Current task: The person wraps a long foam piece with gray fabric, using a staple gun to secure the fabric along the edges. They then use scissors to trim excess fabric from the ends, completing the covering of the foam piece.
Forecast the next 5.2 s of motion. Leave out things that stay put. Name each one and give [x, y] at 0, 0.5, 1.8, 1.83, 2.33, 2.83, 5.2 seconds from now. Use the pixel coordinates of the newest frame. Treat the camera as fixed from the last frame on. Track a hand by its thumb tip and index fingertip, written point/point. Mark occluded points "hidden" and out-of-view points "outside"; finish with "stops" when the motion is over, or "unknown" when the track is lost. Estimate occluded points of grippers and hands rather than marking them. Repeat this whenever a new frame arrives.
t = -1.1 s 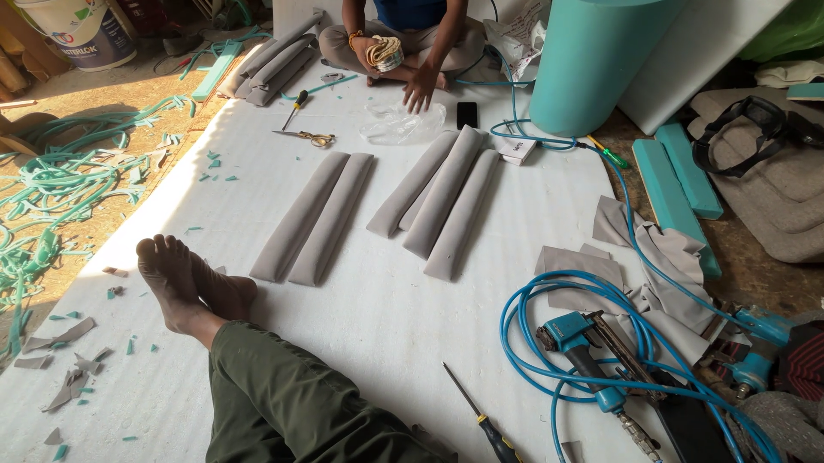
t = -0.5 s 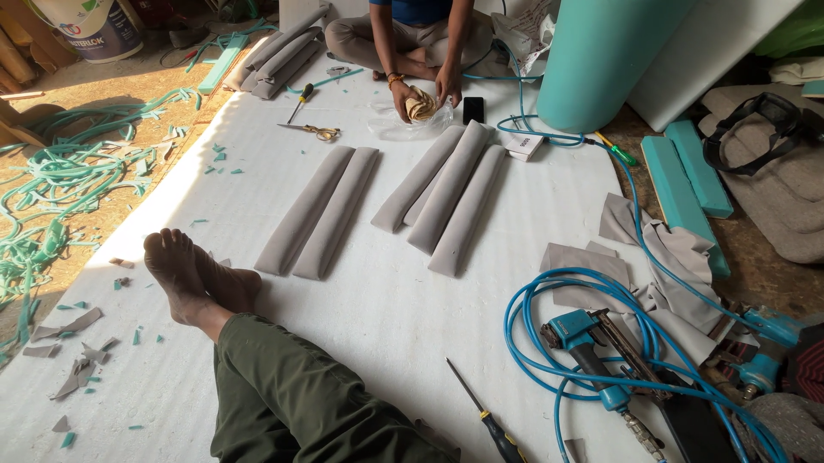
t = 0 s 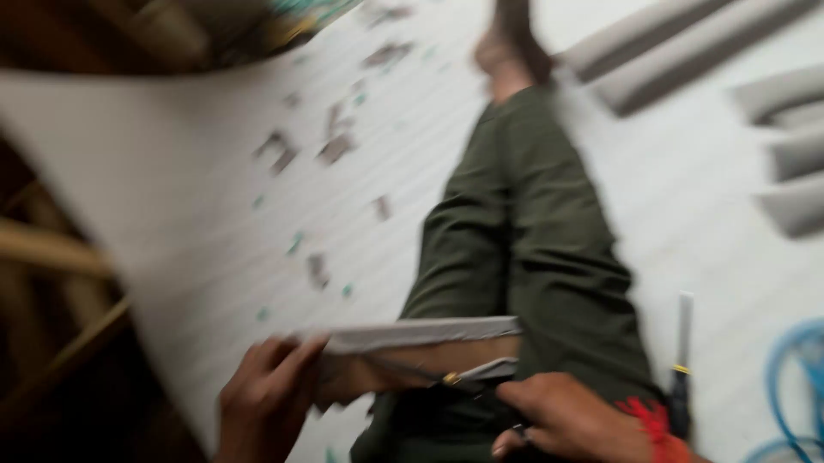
long board with foam wrapped in gray fabric: [418, 356] [360, 374] [368, 361] [368, 361] [372, 357] [382, 355] hidden
black scissors with brass pivot: [461, 383] [436, 413] [406, 396] [409, 398] [374, 389] [377, 378] [716, 309]
left hand: [321, 357]/[318, 325] [289, 382]/[247, 358] [273, 386]/[268, 376] [270, 383]/[265, 373] [279, 384]/[278, 374] [283, 386]/[281, 377] unknown
right hand: [490, 431]/[505, 396] outside/[508, 447] [469, 461]/[485, 430] [475, 462]/[489, 433] [432, 457]/[458, 424] [422, 443]/[462, 404] [695, 346]/[716, 349]

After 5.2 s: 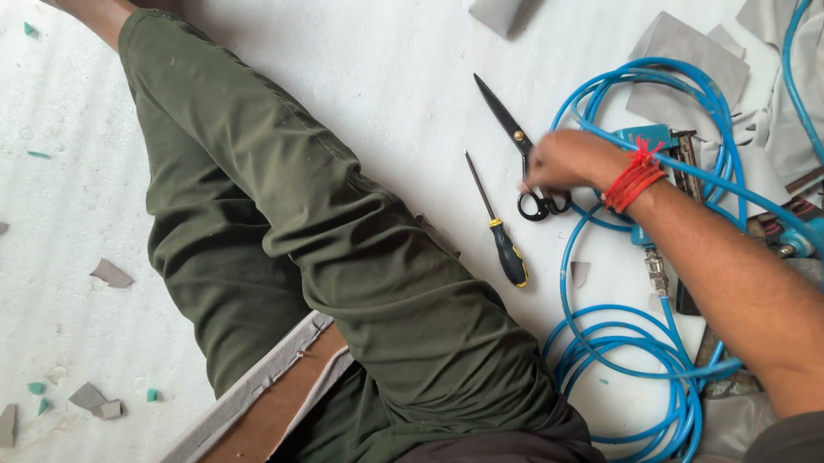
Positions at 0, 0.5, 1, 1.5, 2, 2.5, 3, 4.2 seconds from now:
long board with foam wrapped in gray fabric: hidden [256, 457] outside outside [252, 367] [267, 316] [335, 250] [310, 243]
black scissors with brass pivot: [521, 144] [538, 203] stops
right hand: [524, 183]/[541, 174] [451, 53]/[477, 27] unknown

